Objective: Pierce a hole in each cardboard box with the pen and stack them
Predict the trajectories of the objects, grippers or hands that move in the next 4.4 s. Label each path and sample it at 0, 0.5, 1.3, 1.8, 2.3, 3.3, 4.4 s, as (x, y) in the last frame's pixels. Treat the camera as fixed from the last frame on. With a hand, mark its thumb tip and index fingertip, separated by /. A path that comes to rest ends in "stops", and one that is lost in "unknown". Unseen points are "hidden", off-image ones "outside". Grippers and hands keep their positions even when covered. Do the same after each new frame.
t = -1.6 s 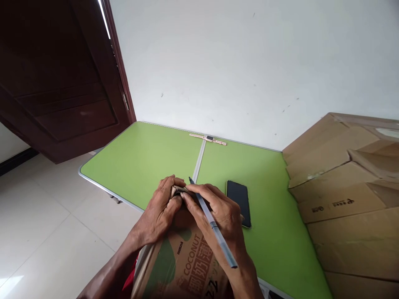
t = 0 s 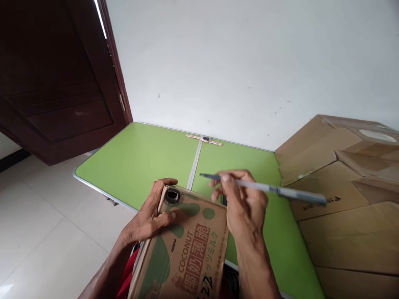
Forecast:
green-printed coconut cardboard box: (181, 248) (177, 228) (184, 233) (188, 241) (227, 240) (195, 246) (190, 241)
black and clear pen: (262, 187) (193, 171) (196, 174) stops
black smartphone: (224, 200) (224, 200) (240, 200) (289, 247) (195, 246) (294, 222) (240, 202)
left hand: (176, 212)/(177, 186) (165, 202)/(165, 182) (172, 204)/(170, 183) (177, 210)/(177, 186) (172, 234)/(179, 186) (180, 215)/(180, 188) (155, 196)/(167, 178)
right hand: (221, 173)/(218, 178) (186, 174)/(191, 173) (220, 203)/(237, 204) (278, 254)/(263, 235) (216, 247)/(191, 227) (334, 230)/(277, 206) (239, 212)/(241, 210)

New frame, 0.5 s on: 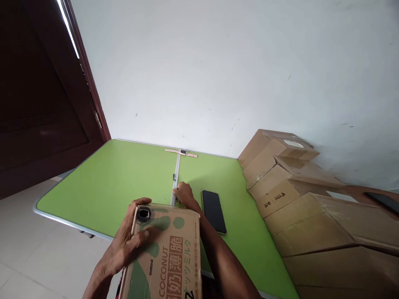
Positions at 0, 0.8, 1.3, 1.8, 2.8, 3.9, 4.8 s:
green-printed coconut cardboard box: (163, 253) (171, 258) (175, 266) (210, 256) (182, 270) (178, 266) (119, 204)
black smartphone: (213, 211) (217, 212) (257, 250) (181, 273) (258, 225) (219, 211) (222, 208)
left hand: (149, 226)/(148, 203) (157, 228)/(153, 204) (162, 234)/(160, 206) (159, 263)/(162, 206) (165, 238)/(164, 208) (138, 222)/(150, 198) (82, 198)/(106, 196)
right hand: (169, 189)/(173, 188) (202, 216)/(217, 213) (253, 258)/(240, 241) (202, 266)/(178, 249) (283, 226)/(245, 212) (219, 222)/(220, 219) unknown

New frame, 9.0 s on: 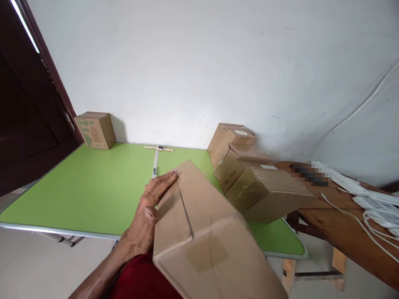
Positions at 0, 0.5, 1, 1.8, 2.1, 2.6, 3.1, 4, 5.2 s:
black and clear pen: (155, 173) (155, 173) (155, 173) (155, 173) (155, 173) (155, 173) (152, 179) hidden (193, 175)
plain brown cardboard box: (206, 237) (189, 194) (151, 220) (145, 285) (142, 285) (146, 274) (147, 276) (149, 280) (148, 280)
left hand: (147, 212)/(179, 176) (157, 195)/(156, 166) (125, 223)/(130, 195) (123, 294)/(126, 255) (143, 251)/(141, 242) (152, 228)/(156, 230) unknown

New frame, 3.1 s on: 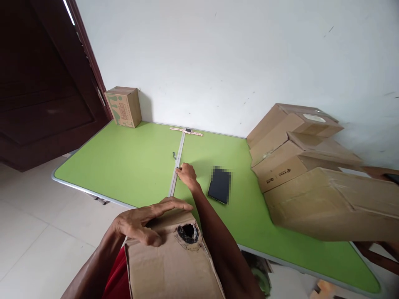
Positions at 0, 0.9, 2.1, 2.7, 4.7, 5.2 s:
black and clear pen: (176, 163) hidden (232, 167) (197, 174) stops
black smartphone: (219, 185) (219, 185) (219, 185) (219, 185) hidden (272, 230)
plain brown cardboard box: (170, 263) (173, 269) (171, 267) (168, 255) hidden hidden

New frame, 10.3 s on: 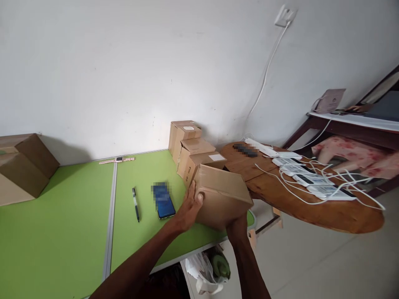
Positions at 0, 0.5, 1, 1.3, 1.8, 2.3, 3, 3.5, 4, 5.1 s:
brown cardboard box with glossy tape: (221, 197) (193, 257) (124, 265) (130, 268) (94, 278) outside outside outside outside outside
left hand: (202, 193)/(196, 179) (173, 296)/(174, 233) (44, 227)/(99, 203) (25, 223)/(75, 202) outside/(67, 202) unknown

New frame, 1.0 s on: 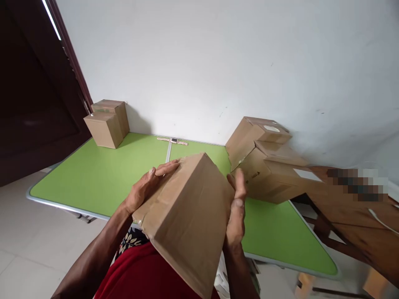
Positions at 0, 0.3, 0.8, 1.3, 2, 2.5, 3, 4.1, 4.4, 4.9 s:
black and clear pen: (185, 181) (185, 181) (185, 181) (185, 181) (185, 181) (185, 181) (185, 181) (189, 180) (207, 202) (201, 211)
brown cardboard box with glossy tape: (187, 220) (180, 225) (187, 214) (170, 231) (156, 245) (155, 240) (156, 243) stops
left hand: (154, 165)/(182, 165) (137, 158)/(162, 157) (135, 205)/(165, 154) unknown
right hand: (237, 196)/(236, 172) (230, 192)/(202, 181) unknown

